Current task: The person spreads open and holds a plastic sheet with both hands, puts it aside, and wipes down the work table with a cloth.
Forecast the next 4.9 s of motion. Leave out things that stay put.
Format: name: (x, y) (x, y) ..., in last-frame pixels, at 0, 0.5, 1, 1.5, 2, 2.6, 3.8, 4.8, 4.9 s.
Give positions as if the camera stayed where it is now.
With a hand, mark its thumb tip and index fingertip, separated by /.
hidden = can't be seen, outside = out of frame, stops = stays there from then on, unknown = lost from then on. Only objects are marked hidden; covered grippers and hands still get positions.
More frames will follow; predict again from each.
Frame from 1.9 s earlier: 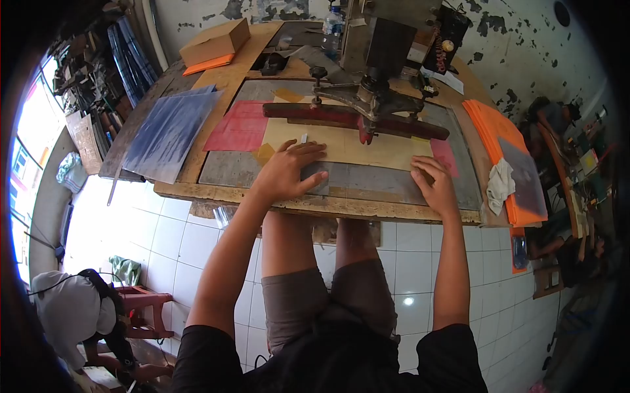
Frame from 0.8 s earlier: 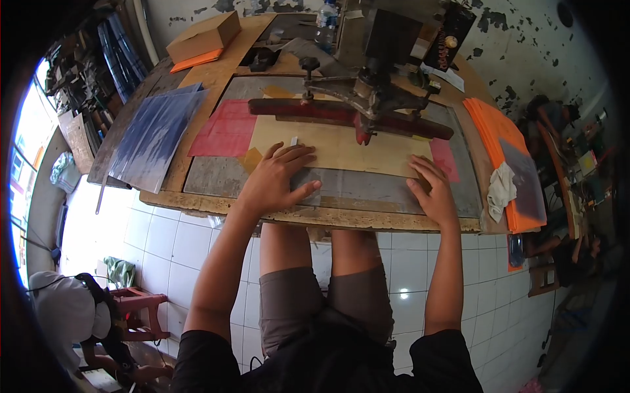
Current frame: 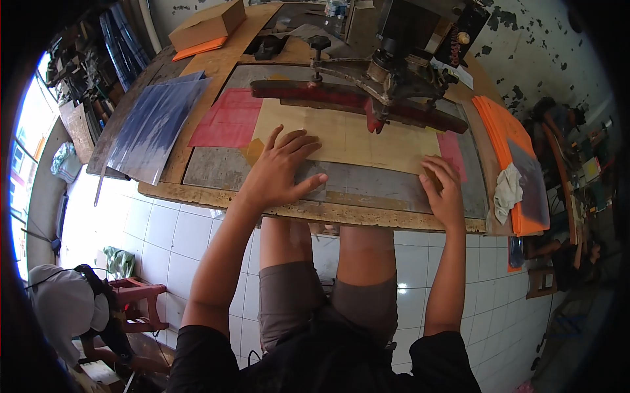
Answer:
clear plastic sheet: (354, 179) (356, 179) (356, 179) (356, 179) (355, 178) (353, 181) (352, 179) (363, 168) (363, 168)
right hand: (421, 177)/(424, 163) (419, 177)/(422, 162) (418, 178)/(422, 162) (418, 178)/(422, 162) (418, 178)/(422, 162) (418, 180)/(423, 162) (419, 181)/(425, 161) (430, 200)/(432, 192) (430, 200)/(432, 193)

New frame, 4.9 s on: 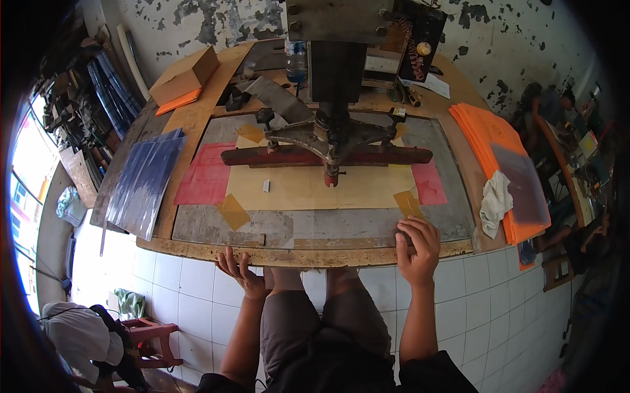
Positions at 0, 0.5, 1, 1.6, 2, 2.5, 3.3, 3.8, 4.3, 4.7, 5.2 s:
clear plastic sheet: (330, 211) (330, 211) (330, 211) (330, 211) (330, 211) (330, 211) (332, 196) (331, 202) (331, 203) stops
left hand: (262, 260)/(243, 252) (263, 260)/(244, 253) (263, 260)/(244, 253) (267, 258)/(245, 253) (269, 261)/(245, 252) (257, 270)/(246, 251) (267, 165)/(269, 153) (270, 168)/(272, 153) (273, 171)/(275, 157) (272, 170)/(270, 153) (274, 175)/(275, 155)
right hand: (399, 234)/(401, 226) (400, 233)/(402, 227) (400, 233)/(401, 229) (403, 233)/(402, 229) (405, 233)/(405, 229) (400, 233)/(403, 223) (388, 169)/(392, 154) (385, 175)/(387, 155) (382, 177)/(386, 157) (386, 178)/(387, 162) (389, 175)/(385, 161)

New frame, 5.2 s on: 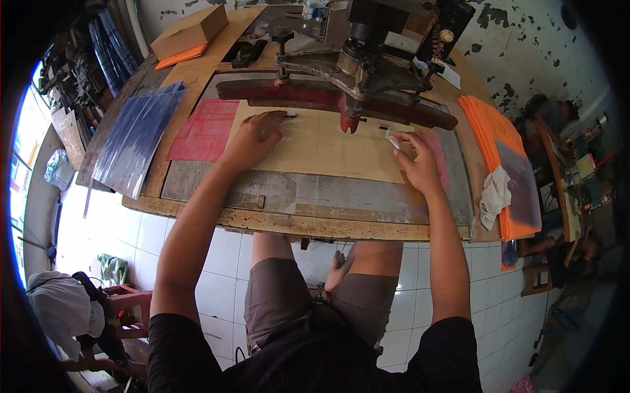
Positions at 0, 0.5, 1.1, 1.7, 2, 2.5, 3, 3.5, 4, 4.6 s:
left hand: (280, 134)/(284, 114) (282, 136)/(280, 109) (290, 151)/(299, 134) (290, 153)/(297, 140) (291, 154)/(300, 136) (293, 152)/(300, 133) (291, 153)/(293, 142) (303, 163)/(305, 146) (302, 162)/(304, 137) (301, 161)/(304, 137)
right hand: (399, 150)/(396, 134) (398, 148)/(397, 140) (380, 162)/(377, 144) (392, 154)/(391, 139) (395, 150)/(396, 138) (387, 152)/(389, 132) (386, 157)/(386, 146) stops

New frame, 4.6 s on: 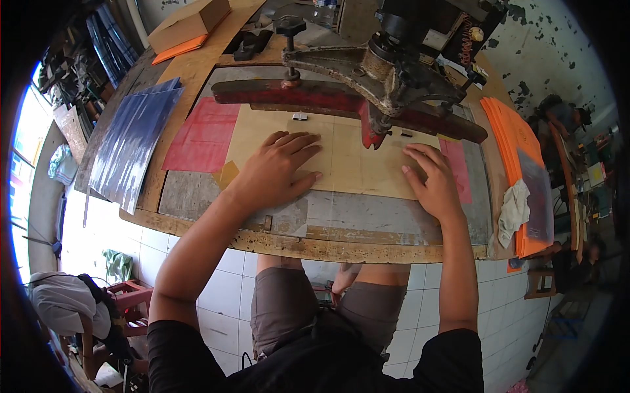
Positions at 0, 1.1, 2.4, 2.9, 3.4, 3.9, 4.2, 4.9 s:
clear plastic sheet: (352, 195) (354, 181) (344, 192) (344, 190) (345, 199) stops
left hand: (313, 175)/(317, 146) (297, 158)/(298, 150) (276, 139)/(273, 144) (264, 126)/(254, 138) (245, 241)/(238, 218) (254, 243)/(230, 232) stops
right hand: (407, 169)/(408, 153) (438, 148)/(438, 161) (419, 166)/(430, 181) (421, 165)/(434, 181) (434, 256)/(439, 240) (422, 263)/(438, 248) stops

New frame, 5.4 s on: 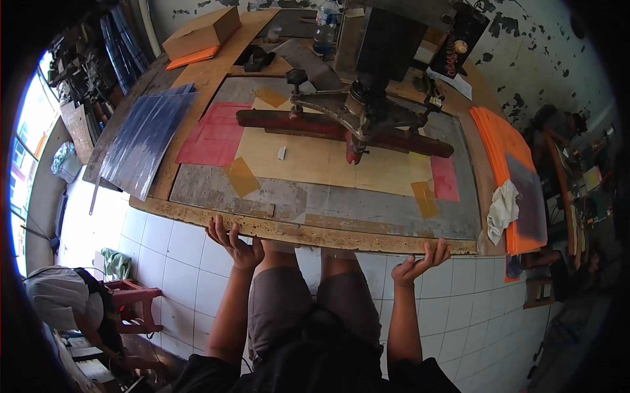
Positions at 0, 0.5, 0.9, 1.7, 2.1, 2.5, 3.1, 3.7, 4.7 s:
white cloth: (503, 209) (503, 209) (503, 209) (503, 209) (503, 209) (503, 209) (503, 209) (503, 209) (434, 199)
left hand: (254, 231)/(234, 222) (256, 233)/(236, 222) (256, 233)/(234, 223) (258, 235)/(239, 221) (256, 237)/(237, 220) (255, 241)/(236, 220) (255, 238)/(235, 221) (252, 244)/(241, 221) (353, 282)/(360, 252)
right hand: (412, 257)/(425, 243) (412, 257)/(426, 242) (414, 262)/(431, 243) (359, 258)/(361, 246) (370, 254)/(364, 243) (380, 249)/(375, 237) (380, 242)/(375, 230) (405, 293)/(405, 280) (443, 220)/(449, 195)

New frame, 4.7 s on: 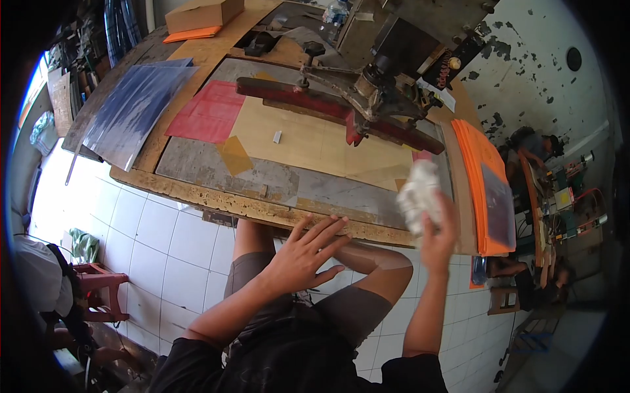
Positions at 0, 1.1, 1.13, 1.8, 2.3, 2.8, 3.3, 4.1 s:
white cloth: (419, 194) (360, 170) (373, 168) (382, 194) (383, 195) (388, 192) (395, 168) (313, 196)
left hand: (340, 268)/(348, 238) (327, 258)/(341, 234) (328, 257)/(341, 234) (286, 377)/(368, 356) outside (333, 261)/(343, 236) (330, 257)/(343, 236) (328, 257)/(339, 236)
right hand: (426, 213)/(434, 190) (369, 190)/(365, 175) (373, 189)/(370, 175) (382, 211)/(383, 198) (382, 210)/(384, 198) (383, 209)/(389, 191) (392, 188)/(391, 173) (333, 219)/(324, 204)

